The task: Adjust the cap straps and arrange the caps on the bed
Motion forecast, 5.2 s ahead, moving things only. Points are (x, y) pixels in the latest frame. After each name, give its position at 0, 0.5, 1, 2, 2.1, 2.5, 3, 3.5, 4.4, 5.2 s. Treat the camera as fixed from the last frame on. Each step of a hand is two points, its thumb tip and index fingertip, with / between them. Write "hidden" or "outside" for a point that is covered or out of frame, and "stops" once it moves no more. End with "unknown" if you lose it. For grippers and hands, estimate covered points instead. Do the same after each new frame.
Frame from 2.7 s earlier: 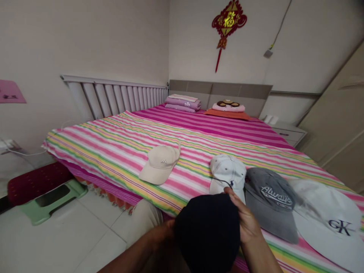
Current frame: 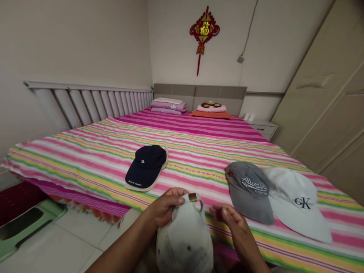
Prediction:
white cap with small pony logo: (185, 237) (195, 250) (198, 253) (198, 250) (198, 251) (194, 251) (211, 234) (184, 207) (148, 157) (145, 162)
left hand: (182, 200)/(188, 197) (193, 216)/(198, 218) (199, 217)/(199, 219) (183, 208)/(184, 211) (183, 202)/(185, 209) (187, 202)/(189, 207) (176, 235)/(183, 230) (148, 202)/(150, 194) (129, 167)/(131, 163) unknown
right hand: (219, 216)/(213, 217) (208, 208)/(211, 217) (207, 210)/(209, 218) (225, 195)/(228, 205) (225, 195)/(227, 206) (199, 228)/(204, 228) (228, 195)/(227, 192) (239, 198)/(239, 199) (233, 208)/(234, 208) (258, 216)/(259, 215)

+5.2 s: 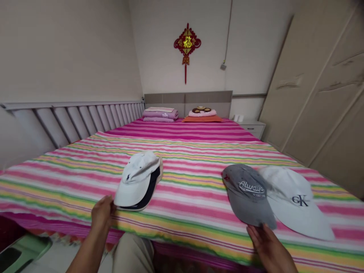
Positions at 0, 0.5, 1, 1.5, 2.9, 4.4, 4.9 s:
gray Always cap: (248, 193) (227, 197) (183, 251) outside outside (188, 270) outside
right hand: (259, 222)/(261, 220) (237, 223)/(238, 222) outside (199, 239)/(196, 226) (196, 255)/(193, 251) (197, 233)/(197, 241) (197, 239)/(188, 233)

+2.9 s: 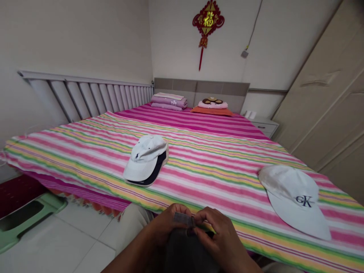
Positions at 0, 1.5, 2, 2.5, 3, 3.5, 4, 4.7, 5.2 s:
gray Always cap: (187, 250) (191, 242) (191, 248) (194, 247) (190, 245) (197, 247) (194, 245) (201, 231) (197, 216)
left hand: (192, 228)/(190, 222) (196, 210)/(194, 214) (195, 213)/(193, 215) (198, 216)/(194, 219) (196, 209)/(190, 213) (196, 215)/(193, 218) (181, 207)/(182, 209) (181, 211)/(187, 212) (161, 212)/(165, 205)
right hand: (197, 228)/(196, 224) (199, 211)/(199, 217) (200, 215)/(192, 210) (202, 213)/(200, 218) (204, 213)/(197, 207) (205, 204)/(201, 207) (214, 202)/(217, 214) (211, 205)/(206, 197) (230, 192)/(230, 189)

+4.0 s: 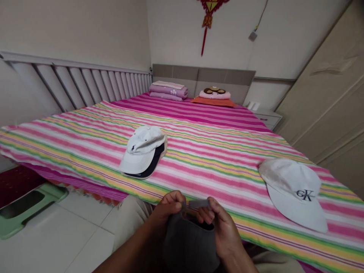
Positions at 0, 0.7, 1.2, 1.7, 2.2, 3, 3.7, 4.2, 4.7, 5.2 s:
gray Always cap: (190, 241) (198, 225) (195, 210) (147, 117) (142, 146) (148, 146) (144, 147) stops
white CK cap: (293, 190) (293, 190) (293, 190) (293, 190) (293, 190) (293, 190) (293, 190) (267, 172) (225, 213) (211, 238)
left hand: (178, 203)/(179, 204) (178, 205)/(184, 205) (157, 206)/(161, 199) (120, 123)/(122, 115) (124, 156)/(124, 152) (150, 150)/(138, 139) (151, 160)/(139, 146) (164, 206)/(164, 194) (191, 183)/(193, 169) (191, 201)/(195, 204)
right hand: (213, 197)/(216, 209) (209, 201)/(205, 192) (230, 187)/(230, 183) unknown

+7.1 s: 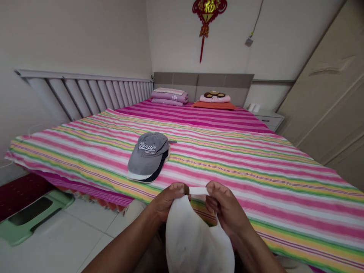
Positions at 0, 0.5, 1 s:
white CK cap: (197, 237) (197, 237) (204, 230)
left hand: (185, 193)/(185, 196) (197, 194)/(190, 194) (188, 205)/(193, 202)
right hand: (207, 186)/(211, 194) (194, 197)/(195, 188) (208, 183)/(206, 182)

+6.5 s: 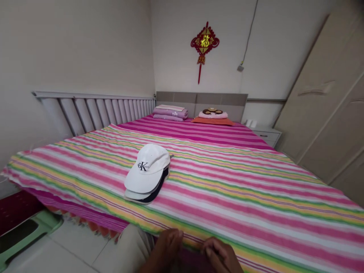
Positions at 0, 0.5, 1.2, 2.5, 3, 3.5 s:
white CK cap: (148, 168) (148, 168) (148, 168) (148, 168) (148, 162) (185, 169)
left hand: (183, 231)/(179, 249) (188, 191)/(183, 210) (187, 184)/(186, 206) (129, 190)/(129, 192) (135, 178)/(132, 175) (171, 206)/(170, 192)

